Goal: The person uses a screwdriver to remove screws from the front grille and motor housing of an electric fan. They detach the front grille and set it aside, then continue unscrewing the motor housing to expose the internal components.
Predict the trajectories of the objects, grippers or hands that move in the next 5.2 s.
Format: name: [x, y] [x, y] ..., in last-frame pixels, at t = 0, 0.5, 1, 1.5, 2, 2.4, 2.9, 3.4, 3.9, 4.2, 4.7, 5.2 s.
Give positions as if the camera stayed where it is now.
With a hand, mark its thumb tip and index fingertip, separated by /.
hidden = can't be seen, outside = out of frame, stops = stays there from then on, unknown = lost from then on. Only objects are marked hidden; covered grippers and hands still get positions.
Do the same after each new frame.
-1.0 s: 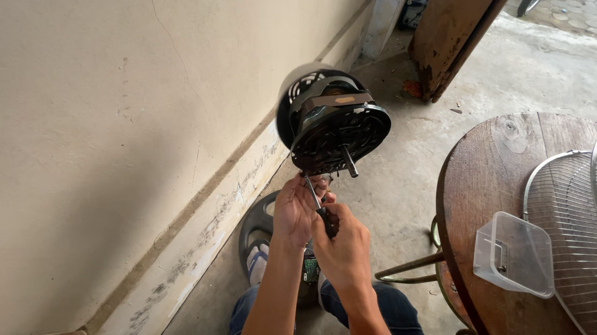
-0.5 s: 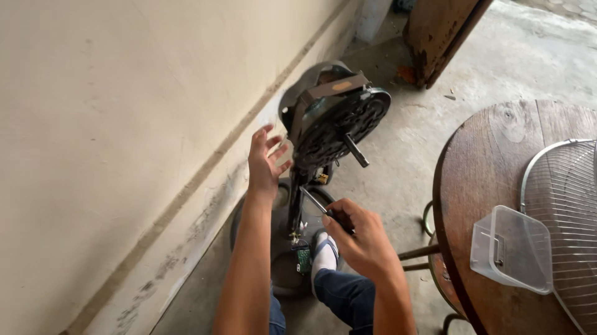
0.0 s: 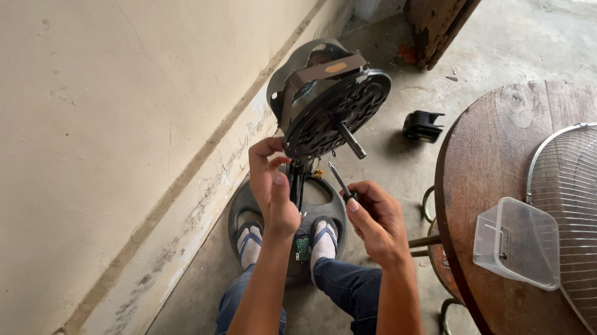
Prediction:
black-handled screwdriver: [346, 191] [339, 190] [349, 183] [367, 176] [367, 175] [364, 172] [369, 172] [368, 169] [367, 166] [367, 168] [366, 169] [364, 162]
left hand: [283, 171]/[280, 141] [299, 168]/[290, 159] [304, 166]/[300, 161] [314, 165]/[310, 155] [311, 164]/[316, 160] [309, 163]/[312, 157] [305, 162]/[310, 155] [306, 163]/[311, 156] [306, 162]/[311, 155] [306, 162]/[311, 155] [308, 162]/[312, 156] [308, 158]/[312, 150]
right hand: [350, 200]/[343, 197] [342, 199]/[338, 193] [351, 192]/[346, 188] [373, 181]/[366, 177] [370, 175]/[370, 169] [367, 174]/[368, 167] [372, 175]/[376, 168] [372, 170]/[374, 162] [374, 172]/[376, 164] [369, 168]/[372, 161] [370, 174]/[372, 166] [373, 168]/[374, 166]

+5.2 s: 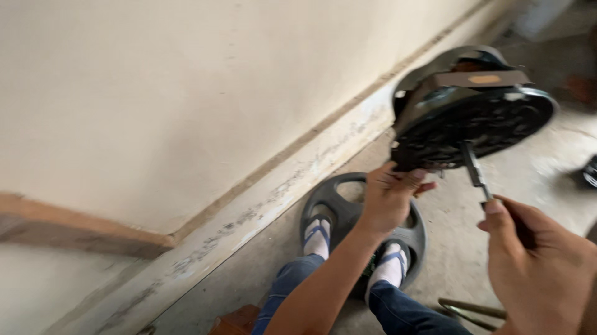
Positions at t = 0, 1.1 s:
right hand: [498, 208]/[499, 206] [507, 198]/[501, 199]

